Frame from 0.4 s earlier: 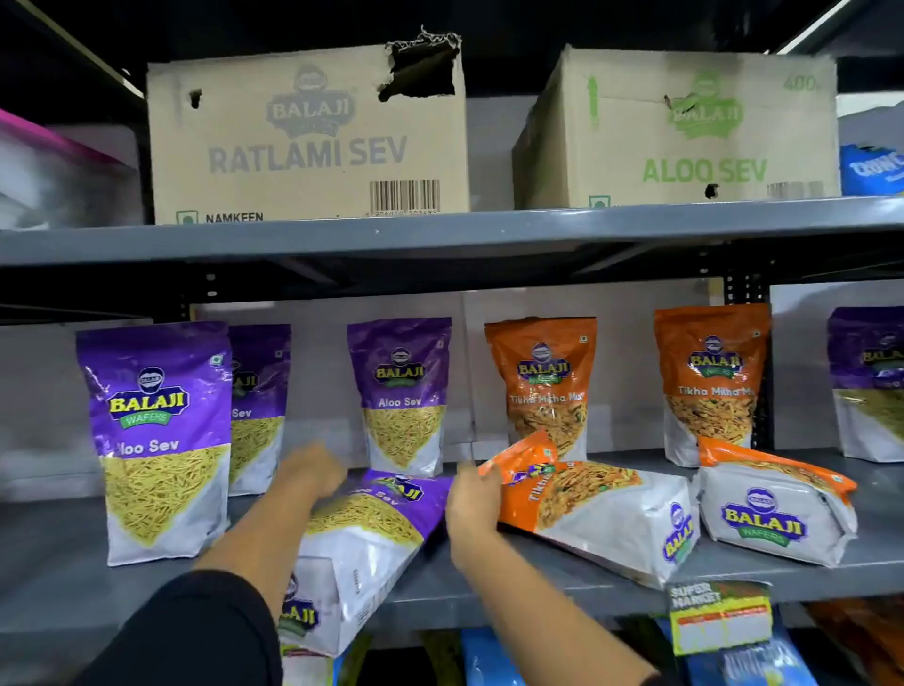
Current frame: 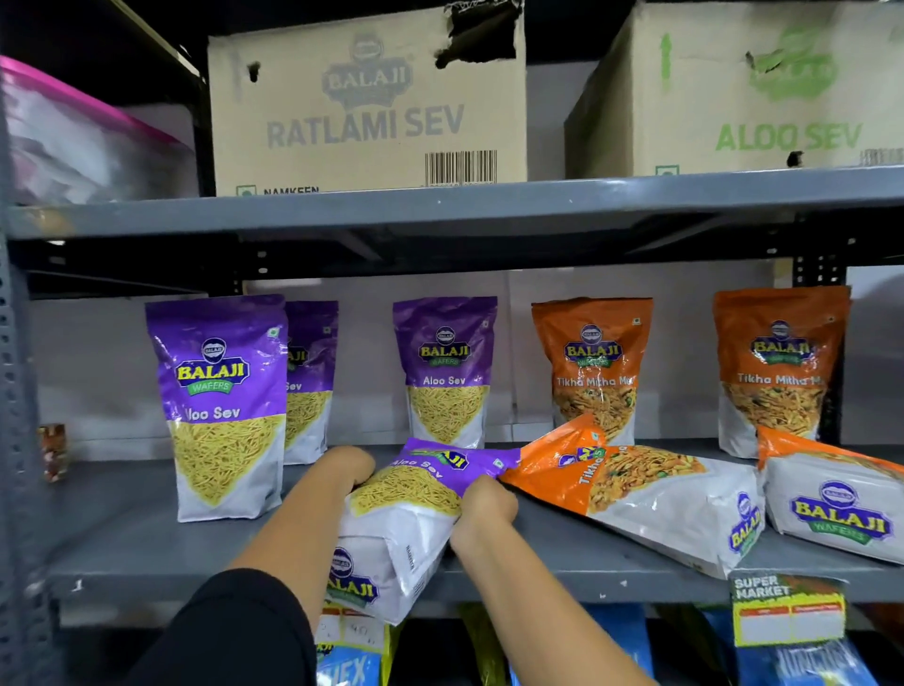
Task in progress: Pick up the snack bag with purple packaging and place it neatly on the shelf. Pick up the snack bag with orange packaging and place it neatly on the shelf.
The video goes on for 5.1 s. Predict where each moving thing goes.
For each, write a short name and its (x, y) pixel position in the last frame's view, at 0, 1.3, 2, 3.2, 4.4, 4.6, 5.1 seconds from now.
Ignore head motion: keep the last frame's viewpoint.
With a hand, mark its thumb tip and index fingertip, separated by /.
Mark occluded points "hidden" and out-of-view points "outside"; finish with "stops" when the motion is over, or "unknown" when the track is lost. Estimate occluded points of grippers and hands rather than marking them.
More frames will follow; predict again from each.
purple Aloo Sev snack bag: (404, 521) (413, 419) (398, 407) stops
orange Tikha Mitha Mix snack bag: (643, 495) (643, 495) (646, 489) (590, 397) (576, 407) stops
orange Tikha Mitha Mix snack bag: (836, 498) (836, 498) (836, 498) (836, 498) (806, 496) (797, 446) (771, 399)
left hand: (359, 459)/(360, 463) (350, 401)/(363, 410) (562, 480)/(571, 465) (507, 339)/(517, 343) (797, 434)/(755, 449) (793, 388)/(787, 393) (740, 388)/(729, 388)
right hand: (467, 486)/(467, 480) (465, 380)/(450, 382) (641, 448)/(646, 463) (653, 381)/(642, 392) outside (890, 430)/(858, 435) (871, 373)/(844, 373)

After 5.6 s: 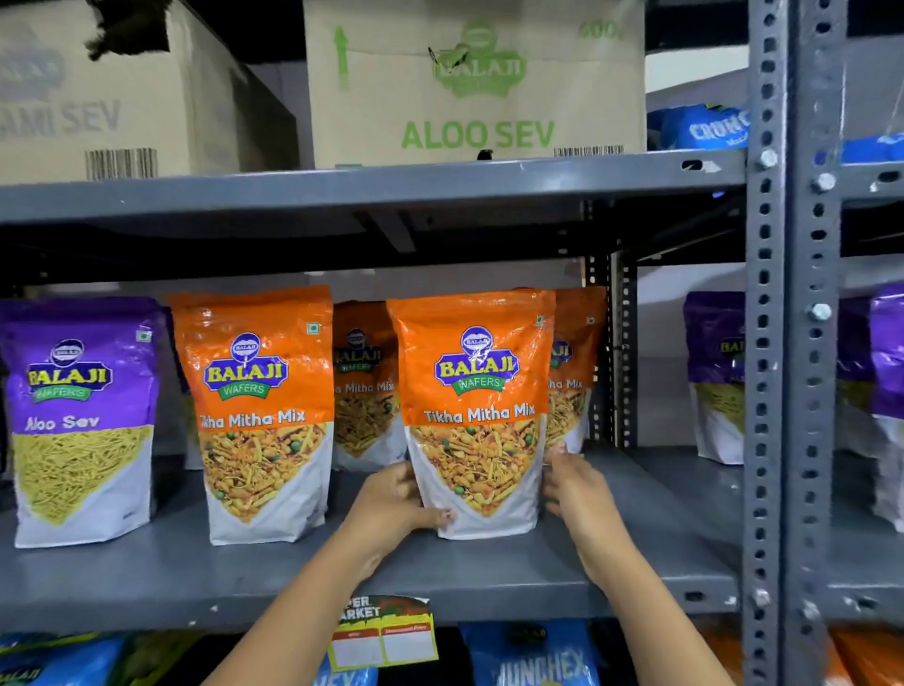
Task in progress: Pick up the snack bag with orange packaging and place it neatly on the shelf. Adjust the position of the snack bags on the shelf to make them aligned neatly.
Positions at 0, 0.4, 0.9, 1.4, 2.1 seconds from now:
orange Tikha Mitha Mix snack bag: (476, 413) (545, 408) (539, 403) (546, 406) (546, 406)
left hand: (452, 524)/(442, 478) (531, 516)/(508, 467) (437, 460)/(415, 414) (215, 456)/(247, 454) outside
right hand: (556, 444)/(530, 457) (603, 449)/(599, 447) (599, 441)/(605, 437) (306, 456)/(337, 438) (187, 485)/(180, 490)

